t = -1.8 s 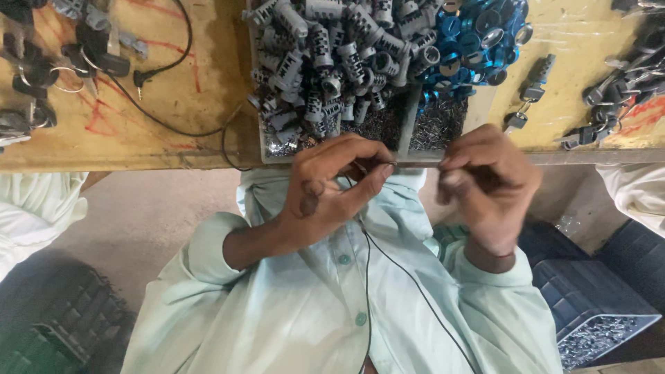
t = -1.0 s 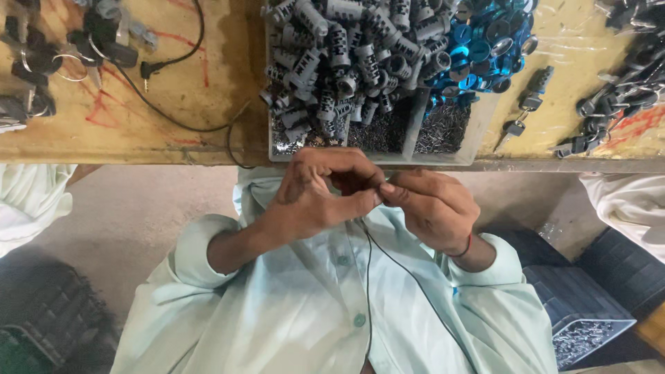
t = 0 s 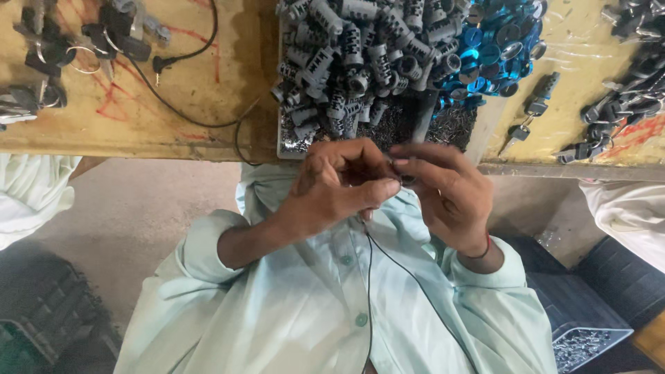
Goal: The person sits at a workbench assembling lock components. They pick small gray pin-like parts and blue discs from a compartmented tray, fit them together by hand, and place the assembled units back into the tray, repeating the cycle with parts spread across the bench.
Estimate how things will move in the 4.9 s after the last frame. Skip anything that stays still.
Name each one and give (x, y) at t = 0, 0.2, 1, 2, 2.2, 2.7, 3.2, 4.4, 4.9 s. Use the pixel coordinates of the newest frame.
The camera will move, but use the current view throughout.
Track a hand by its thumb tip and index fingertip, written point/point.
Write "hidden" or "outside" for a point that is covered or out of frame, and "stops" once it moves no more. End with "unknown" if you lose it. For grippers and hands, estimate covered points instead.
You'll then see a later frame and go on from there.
black-headed key pair with lock cylinder: (534, 108) (534, 108) (534, 108) (534, 108) (534, 108) (534, 108) (543, 159) hidden hidden
gray lock cylinder: (403, 177) (405, 177) hidden (408, 183) (409, 187) (403, 212) (406, 194) hidden hidden
left hand: (390, 188)/(386, 184) (393, 184)/(383, 180) (396, 206)/(403, 193) (395, 199)/(395, 192) (398, 197)/(392, 196) (407, 213)/(417, 191) (412, 202)/(421, 179) (352, 195)/(347, 182) (298, 154)/(305, 145)
right hand: (413, 177)/(410, 161) (416, 171)/(412, 163) (453, 125)/(466, 117) (429, 200)/(425, 183) (423, 192)/(423, 181) (418, 193)/(431, 172) (526, 169)/(555, 153) (455, 141)/(509, 102) (405, 149)/(406, 141)

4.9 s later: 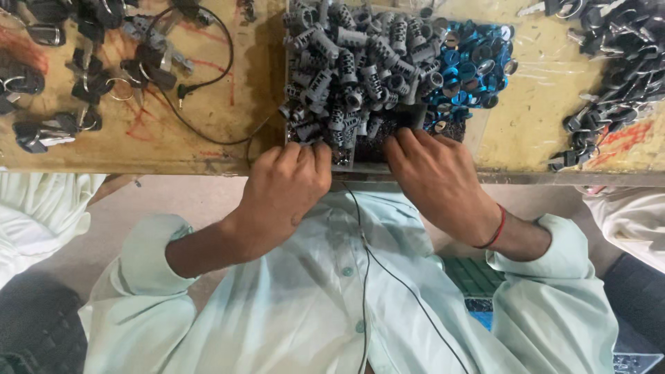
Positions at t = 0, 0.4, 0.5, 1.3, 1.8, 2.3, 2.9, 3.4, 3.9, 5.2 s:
left hand: (304, 172)/(310, 164) (300, 177)/(311, 160) (304, 178)/(314, 156) (356, 181)/(355, 168) (377, 173)/(382, 158) (387, 188)/(403, 174) (391, 199)/(406, 186) (386, 207)/(409, 196) (387, 205)/(401, 184) (395, 212)/(400, 200)
right hand: (403, 164)/(403, 157) (396, 158)/(396, 151) (396, 158)/(396, 149) (410, 170)/(406, 168) (409, 180)/(405, 181) (406, 179)/(399, 181) (411, 193)/(401, 194) (408, 203)/(405, 206) (403, 202)/(406, 199) (446, 166)/(452, 156)

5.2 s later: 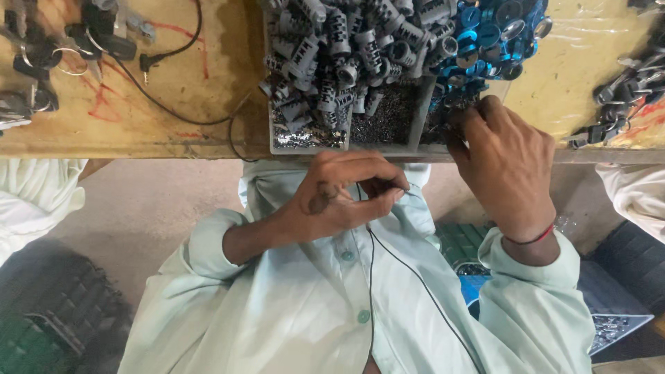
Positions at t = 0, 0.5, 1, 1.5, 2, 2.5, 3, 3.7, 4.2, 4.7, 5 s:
gray lock cylinder: hidden hidden hidden hidden hidden hidden hidden hidden (409, 160) (403, 170) (394, 167)
left hand: (397, 195)/(403, 182) (399, 174)/(403, 162) (391, 178)/(395, 167) (391, 178)/(395, 165) (388, 174)/(393, 158) (387, 172)/(395, 164) (383, 184)/(385, 177) (376, 193)/(380, 185) (375, 192)/(383, 188) (390, 183)/(384, 176) (388, 170)/(379, 166)
right hand: (456, 139)/(463, 128) (432, 157)/(440, 154) (410, 175)/(418, 169) (410, 173)/(419, 167) (412, 169)/(413, 164) (400, 163)/(416, 163) (393, 177)/(400, 172) (397, 123)/(403, 100) (407, 171)/(404, 151) (413, 163)/(408, 157) (410, 166)/(404, 158)

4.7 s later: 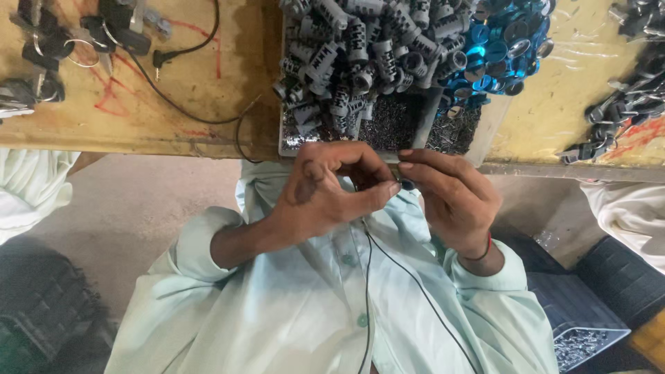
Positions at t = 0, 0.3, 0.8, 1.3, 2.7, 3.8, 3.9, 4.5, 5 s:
pair of black-headed keys on a ring: hidden hidden hidden hidden (597, 142) (446, 199) (431, 205) (522, 109) (522, 109)
gray lock cylinder: (405, 179) (397, 176) (402, 177) (407, 178) (395, 190) hidden hidden (545, 86) (545, 86)
blue metal cap: hidden hidden hidden (467, 148) (405, 193) hidden hidden (537, 93) (537, 93)
left hand: (393, 190)/(387, 183) (391, 178)/(383, 174) (399, 209)/(405, 197) (391, 197)/(402, 186) (401, 202)/(414, 178) (399, 225)/(411, 207) (406, 224)/(417, 206) (301, 163)/(314, 139) (296, 158)/(307, 146)
right hand: (414, 173)/(411, 167) (411, 175)/(408, 167) (464, 128)/(469, 121) (467, 153)/(468, 139) (589, 124)/(606, 124) (428, 225)/(418, 176) (423, 219)/(430, 163) (470, 136)/(481, 114) (391, 142)/(394, 130)

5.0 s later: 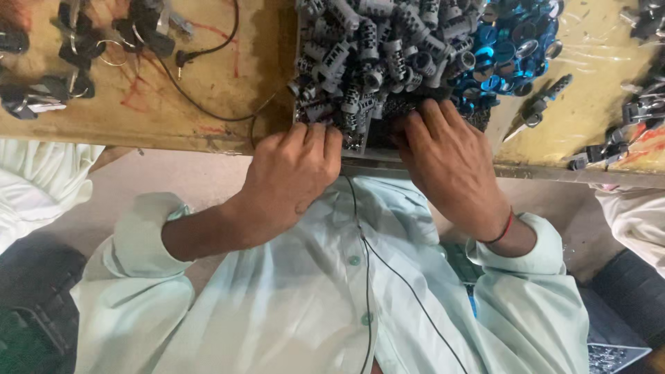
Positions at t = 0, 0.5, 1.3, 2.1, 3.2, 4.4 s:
left hand: (308, 158)/(319, 147) (365, 167)/(362, 155) (406, 177)/(422, 152) (402, 185)/(407, 174) (394, 199)/(398, 186) (383, 184)/(386, 182)
right hand: (401, 144)/(405, 132) (419, 146)/(422, 140) (424, 166)/(424, 162) (467, 154)/(472, 151) (406, 202)/(414, 196) (409, 187)/(415, 158)

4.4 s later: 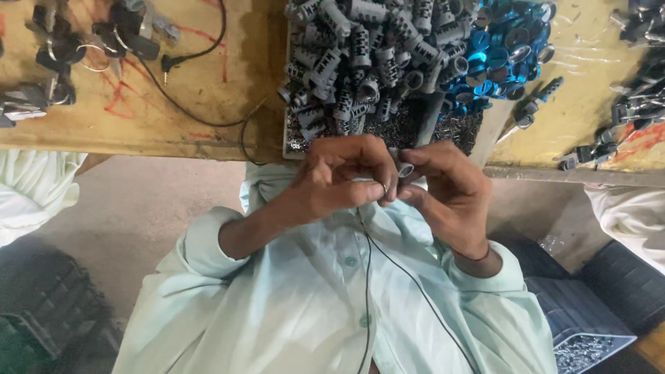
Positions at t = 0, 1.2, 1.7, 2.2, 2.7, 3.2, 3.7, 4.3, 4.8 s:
pair of black-headed keys on a ring: (525, 114) (525, 114) (525, 114) (525, 114) (525, 114) (443, 180) (425, 168) hidden hidden
gray lock cylinder: (549, 90) (549, 90) (549, 90) (549, 90) (549, 90) (409, 153) hidden hidden hidden
blue metal cap: (541, 98) (541, 98) (541, 98) (541, 98) (541, 98) (418, 154) hidden hidden hidden
gray lock cylinder: (402, 166) (410, 189) (410, 190) (409, 190) (400, 189) (411, 187) (405, 180) hidden hidden
left hand: (377, 189)/(380, 185) (404, 204)/(401, 176) (401, 202)/(411, 195) (396, 202)/(399, 193) (404, 197)/(414, 176) (412, 195)/(424, 172) (404, 194)/(413, 166) (303, 172)/(314, 139) (304, 163)/(319, 145)
right hand: (403, 189)/(409, 160) (406, 183)/(419, 162) (468, 140)/(476, 132) (427, 196)/(434, 184) (519, 142)/(552, 133) (448, 188)/(493, 186) (408, 207)/(437, 183) (408, 156)/(414, 148) (404, 148)/(402, 135)

